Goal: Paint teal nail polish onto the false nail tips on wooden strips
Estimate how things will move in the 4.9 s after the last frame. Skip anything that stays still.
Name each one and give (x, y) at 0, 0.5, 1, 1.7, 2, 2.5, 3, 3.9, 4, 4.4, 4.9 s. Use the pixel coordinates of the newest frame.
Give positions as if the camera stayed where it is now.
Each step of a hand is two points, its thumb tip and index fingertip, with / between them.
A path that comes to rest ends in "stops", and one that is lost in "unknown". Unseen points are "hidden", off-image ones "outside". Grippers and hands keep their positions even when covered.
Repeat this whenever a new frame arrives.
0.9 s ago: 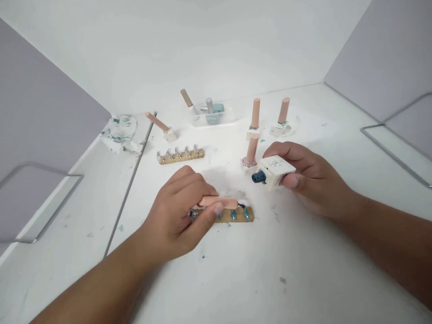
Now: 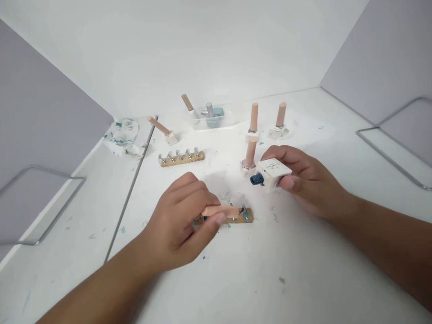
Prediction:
peach nail polish brush cap: (222, 212) (224, 222) (204, 206) (198, 224) (202, 223) (206, 224) (209, 229) (216, 223) (215, 222) (213, 218) (213, 217)
white square bottle of teal polish: (272, 174) (271, 173) (271, 174) (264, 193) (265, 194) (262, 196) (264, 192) (262, 195) (263, 195) (264, 196) (266, 197)
left hand: (216, 210)/(224, 215) (218, 218)/(231, 220) (200, 206)/(204, 210) (190, 231)/(199, 220) (192, 230)/(201, 221) (200, 225)/(207, 220) (198, 236)/(205, 224) (202, 224)/(210, 219) (201, 223)/(211, 218) (201, 223)/(209, 215) (199, 222)/(209, 215)
right hand: (279, 179)/(265, 171) (277, 179)/(267, 172) (278, 180)/(267, 173) (276, 197)/(255, 189) (281, 197)/(256, 190) (275, 200)/(255, 194) (280, 190)/(252, 188) (270, 193)/(253, 188) (270, 198)/(255, 191) (269, 206)/(258, 191) (275, 207)/(260, 193)

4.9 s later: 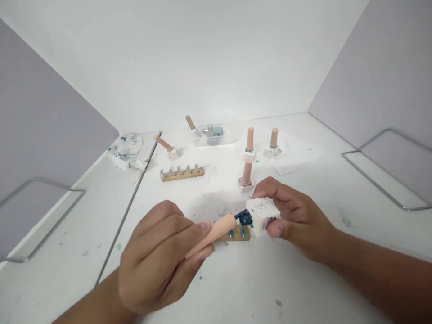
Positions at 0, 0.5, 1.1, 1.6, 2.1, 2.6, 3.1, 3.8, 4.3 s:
peach nail polish brush cap: (213, 234) (217, 240) (208, 237) (218, 229) (219, 228) (219, 230) (221, 226) (224, 241) (225, 241)
white square bottle of teal polish: (262, 215) (263, 212) (265, 201) (266, 200) stops
left hand: (200, 239)/(210, 232) (204, 245)/(215, 238) (198, 238)/(208, 231) (211, 228)/(218, 229) (209, 230)/(220, 224) (206, 229)/(228, 227) (202, 225)/(225, 228) (203, 237)/(234, 242) (204, 239)/(234, 244)
right hand: (269, 226)/(256, 211) (269, 221)/(258, 207) (268, 206)/(260, 193) (269, 208)/(259, 194) (269, 206)/(259, 191) (270, 204)/(260, 191) stops

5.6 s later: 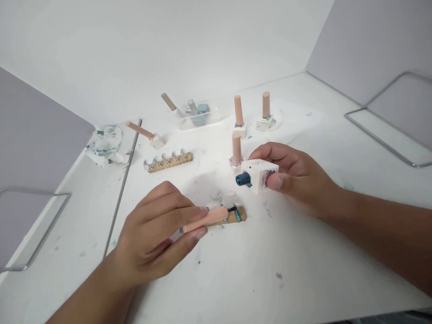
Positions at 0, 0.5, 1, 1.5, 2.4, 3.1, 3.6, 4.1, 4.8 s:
peach nail polish brush cap: (207, 219) (204, 221) (210, 225) (209, 221) (208, 222) (209, 225) (209, 229) (213, 238) (212, 235)
left hand: (197, 223)/(205, 216) (193, 223)/(203, 218) (200, 227)/(205, 223) (202, 222)/(209, 217) (201, 222)/(210, 219) (202, 227)/(208, 223) (204, 231)/(205, 225) (209, 240)/(205, 234) (206, 238)/(203, 234)
right hand: (264, 181)/(254, 171) (264, 179)/(252, 170) (263, 180)/(253, 170) (264, 180)/(254, 171) (268, 169)/(255, 163) (269, 170)/(256, 164) (269, 170)/(255, 164) stops

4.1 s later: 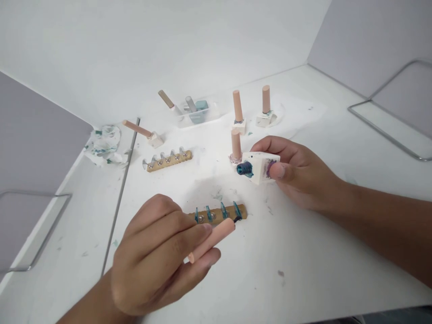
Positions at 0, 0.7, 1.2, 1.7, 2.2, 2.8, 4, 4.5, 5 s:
peach nail polish brush cap: (213, 238) (212, 236) (214, 235) (213, 230) (214, 231) (210, 222) (212, 220) (179, 208) (182, 211)
left hand: (210, 240)/(205, 234) (207, 238)/(203, 235) (210, 238)/(206, 234) (209, 232)/(209, 228) (211, 233)/(211, 230) (206, 225)/(211, 224) (206, 222)/(209, 221) (173, 212)/(175, 207) (170, 215)/(179, 208)
right hand: (269, 166)/(254, 158) (269, 166)/(254, 159) (268, 165)/(256, 160) (267, 166)/(256, 160) (268, 166)/(255, 161) (264, 166)/(254, 162) (267, 167)/(253, 161) (271, 165)/(253, 161) (272, 158)/(249, 164)

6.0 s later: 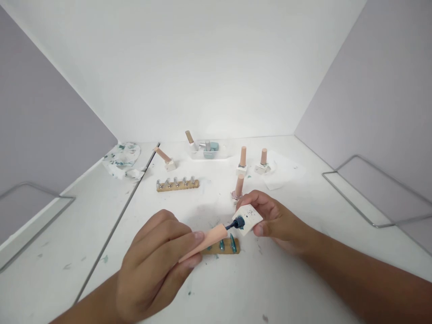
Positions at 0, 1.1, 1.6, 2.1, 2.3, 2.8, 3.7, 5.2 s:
peach nail polish brush cap: (205, 241) (210, 242) (215, 242) (215, 240) (214, 240) (213, 239) (201, 233) (211, 241)
left hand: (191, 242)/(206, 241) (196, 247)/(208, 240) (200, 250)/(213, 242) (204, 247)/(210, 239) (204, 247)/(211, 239) (205, 244)/(210, 236) (192, 236)/(198, 230) (208, 245)/(208, 241)
right hand: (252, 235)/(244, 211) (251, 240)/(242, 215) (248, 248)/(240, 219) (244, 249)/(240, 220) (244, 248)/(240, 220) (242, 247)/(239, 219) (249, 233)/(245, 211) (250, 226)/(247, 207)

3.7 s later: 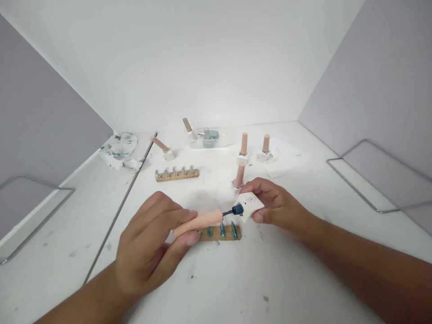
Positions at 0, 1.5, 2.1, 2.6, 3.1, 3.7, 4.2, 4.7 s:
peach nail polish brush cap: (200, 221) (211, 229) (211, 230) (211, 230) (211, 230) (211, 227) (211, 226) (196, 217)
left hand: (191, 224)/(197, 218) (208, 232)/(208, 229) (210, 232)/(209, 229) (210, 233)/(209, 231) (211, 231)/(208, 230) (210, 230)/(207, 229) (209, 230)/(207, 227) (192, 219)/(193, 222)

